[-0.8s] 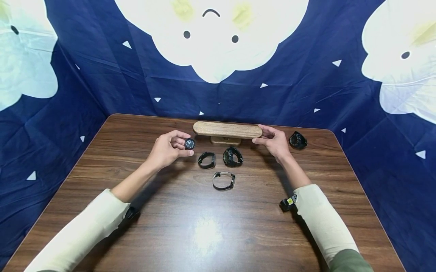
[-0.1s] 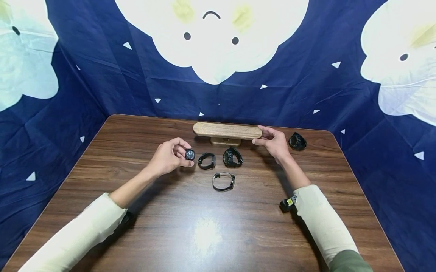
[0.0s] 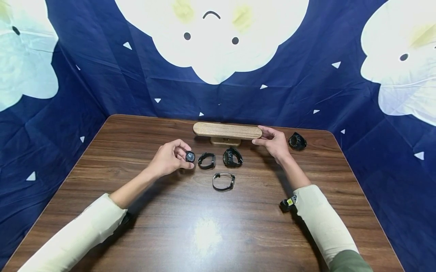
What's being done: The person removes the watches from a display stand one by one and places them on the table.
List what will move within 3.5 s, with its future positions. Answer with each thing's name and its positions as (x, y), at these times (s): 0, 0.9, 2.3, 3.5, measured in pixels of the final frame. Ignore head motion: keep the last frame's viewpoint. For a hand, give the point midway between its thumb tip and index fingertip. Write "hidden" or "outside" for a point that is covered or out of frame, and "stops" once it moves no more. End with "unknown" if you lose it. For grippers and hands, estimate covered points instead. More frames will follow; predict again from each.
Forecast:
black square-faced watch with metal band: (189, 156) (192, 169) (193, 171) (188, 172)
left hand: (185, 159) (187, 173) (188, 173) (178, 155)
right hand: (250, 134) (250, 134) (251, 134) (261, 141)

